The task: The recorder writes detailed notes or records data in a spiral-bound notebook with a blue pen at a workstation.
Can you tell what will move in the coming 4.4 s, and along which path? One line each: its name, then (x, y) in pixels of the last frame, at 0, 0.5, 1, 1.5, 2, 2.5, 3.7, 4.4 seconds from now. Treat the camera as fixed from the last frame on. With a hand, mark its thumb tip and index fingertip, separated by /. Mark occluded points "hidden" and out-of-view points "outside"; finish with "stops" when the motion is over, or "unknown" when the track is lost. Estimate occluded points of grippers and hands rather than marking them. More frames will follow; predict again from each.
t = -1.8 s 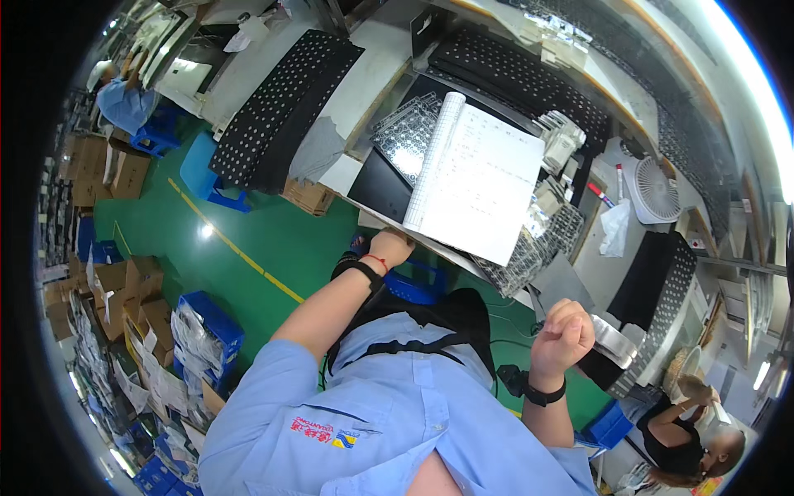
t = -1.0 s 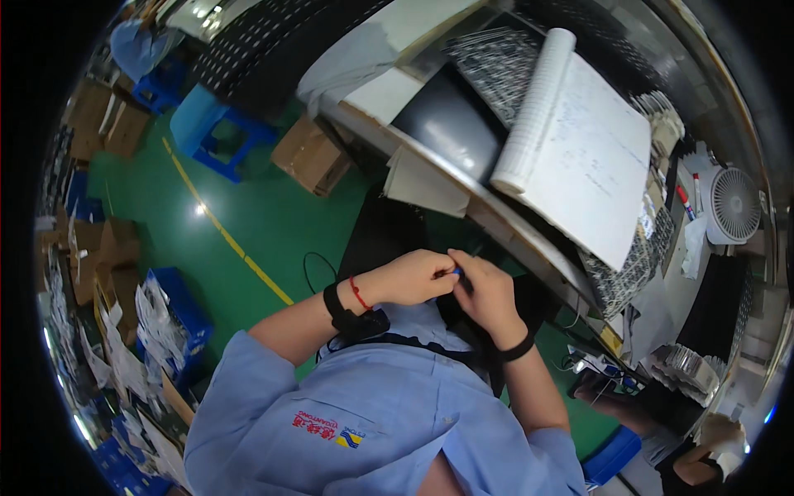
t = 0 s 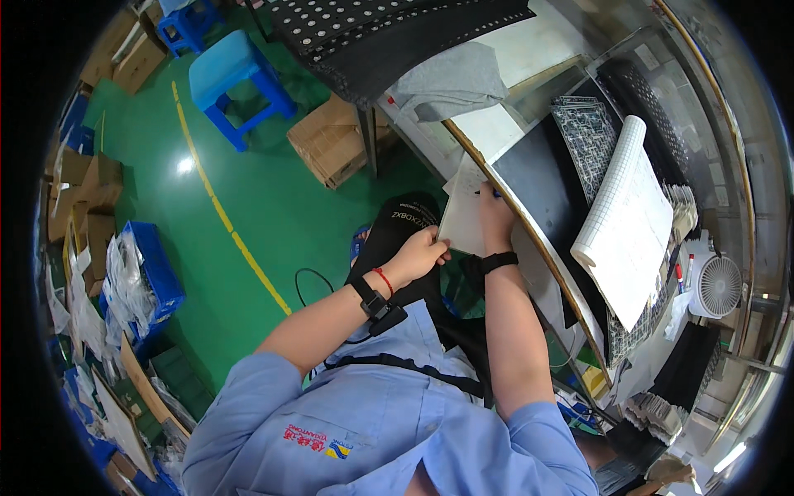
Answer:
blue pen: (494, 193) (491, 211) (487, 229) (483, 250) (667, 313) (653, 263) (651, 264) (648, 329)
off-white paper sheet: (464, 215) (463, 215) (462, 216) (469, 222) (473, 235) stops
left hand: (449, 240)/(452, 245) (448, 240)/(451, 246) (447, 241)/(450, 248) (440, 253)/(439, 246) (440, 270)/(442, 271) (448, 283)/(450, 288) (447, 273)/(450, 279) (447, 274)/(446, 282)
right hand: (484, 182)/(492, 180) (481, 186)/(488, 182) (483, 186)/(489, 180) (473, 239)/(473, 253) (652, 279)/(643, 307) (638, 237)/(634, 258) (634, 243)/(634, 262) (646, 292)/(637, 312)

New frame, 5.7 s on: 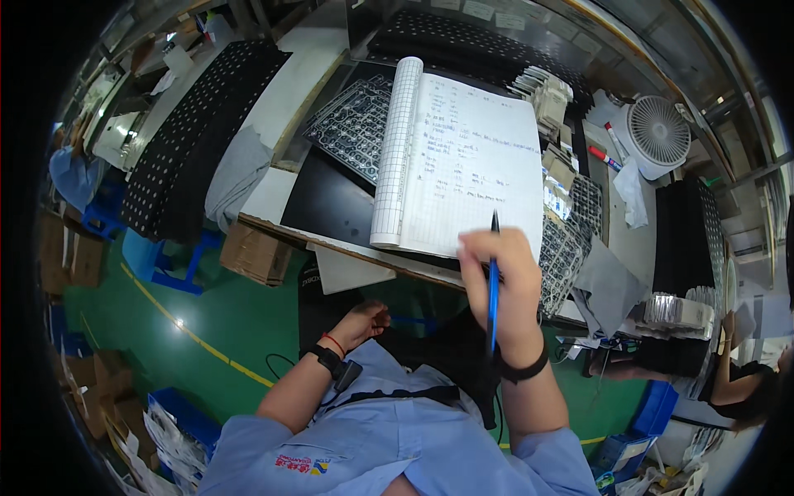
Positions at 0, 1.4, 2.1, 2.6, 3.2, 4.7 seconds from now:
blue pen: (494, 285) (470, 255) (518, 166) (517, 179) (518, 177) hidden
right hand: (463, 260)/(470, 251) (458, 231)/(465, 218) (477, 153)/(479, 179) (479, 168)/(491, 191) (479, 168)/(491, 190) unknown

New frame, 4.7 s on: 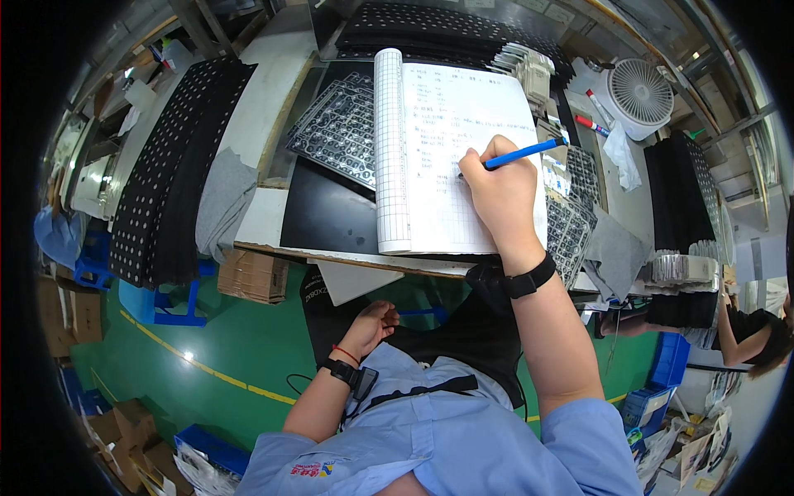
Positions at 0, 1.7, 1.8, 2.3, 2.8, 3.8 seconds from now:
blue pen: hidden (513, 158) (515, 160) (516, 247) (476, 296) (476, 298)

